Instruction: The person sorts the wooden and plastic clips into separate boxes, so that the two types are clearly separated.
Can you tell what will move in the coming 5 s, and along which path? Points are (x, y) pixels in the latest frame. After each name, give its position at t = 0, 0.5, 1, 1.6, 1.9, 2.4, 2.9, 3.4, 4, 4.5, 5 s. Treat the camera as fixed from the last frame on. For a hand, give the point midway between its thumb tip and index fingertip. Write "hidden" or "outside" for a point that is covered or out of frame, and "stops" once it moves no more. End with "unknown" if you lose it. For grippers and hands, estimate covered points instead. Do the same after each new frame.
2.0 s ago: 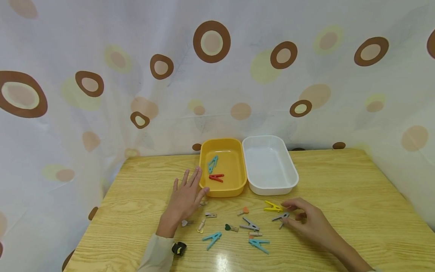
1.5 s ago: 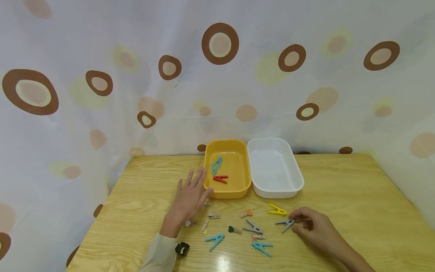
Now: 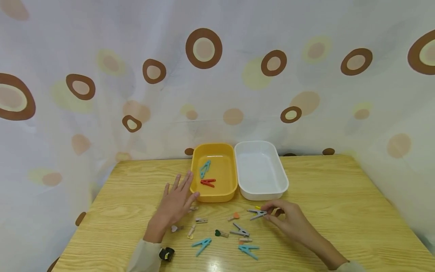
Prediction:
gray plastic clothespin: (258, 214) (245, 194) (231, 178) (219, 168) (215, 166) (212, 169) (212, 175) stops
right hand: (265, 210) (253, 192) (239, 177) (227, 167) (223, 165) (220, 167) (220, 168) (220, 166) (230, 172) (243, 186) (258, 200)

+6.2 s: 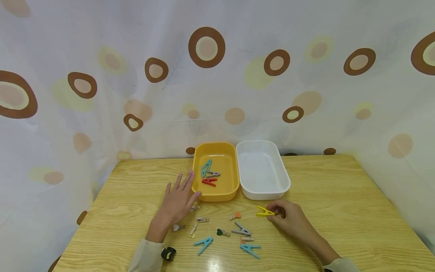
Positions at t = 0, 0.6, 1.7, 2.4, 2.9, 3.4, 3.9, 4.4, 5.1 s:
yellow plastic clothespin: (266, 212) (262, 210) (238, 183) (227, 177) (224, 177) (224, 185) stops
right hand: (270, 210) (267, 208) (244, 182) (233, 176) (231, 176) (231, 175) (234, 176) (240, 184) (246, 209)

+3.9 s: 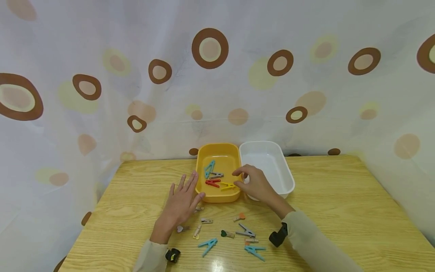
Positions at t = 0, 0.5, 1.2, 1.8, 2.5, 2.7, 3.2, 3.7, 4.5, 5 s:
light blue plastic clothespin: (254, 251) (254, 251) (254, 251) (254, 251) (254, 250) (253, 250) (251, 238) (249, 220) (240, 190) (234, 180)
right hand: (237, 177) (244, 185) (250, 211) (258, 237) (261, 250) (261, 249) (259, 237) (257, 220) (248, 189) (241, 179)

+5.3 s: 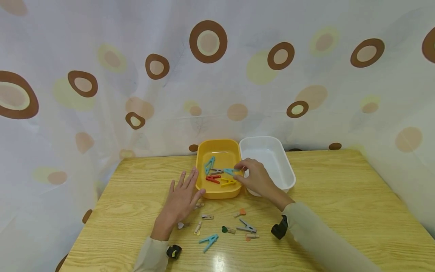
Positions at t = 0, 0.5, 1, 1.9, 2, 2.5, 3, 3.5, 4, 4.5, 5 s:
right hand: (238, 172) (237, 170) (236, 169) (236, 170) (237, 170) (243, 180) (249, 194) (250, 206) (248, 217) (249, 224) (250, 223)

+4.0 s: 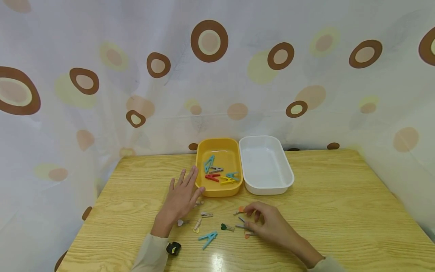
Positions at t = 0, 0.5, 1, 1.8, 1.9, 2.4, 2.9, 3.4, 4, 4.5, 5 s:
gray plastic clothespin: (243, 224) (246, 225) (246, 224) (245, 202) (244, 195) (237, 172) (230, 160) (228, 158) (228, 166) stops
right hand: (247, 215) (248, 222) (248, 221) (247, 200) (247, 194) (241, 171) (234, 160) (232, 158) (232, 157) (234, 158) (235, 169)

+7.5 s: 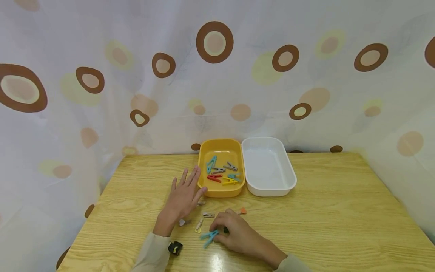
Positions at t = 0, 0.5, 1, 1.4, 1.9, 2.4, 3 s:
light blue plastic clothespin: (211, 236) (217, 222) (226, 203) (231, 187) (231, 170) (227, 155) (224, 152)
right hand: (217, 232) (224, 219) (232, 200) (237, 186) (237, 169) (233, 155) (231, 151)

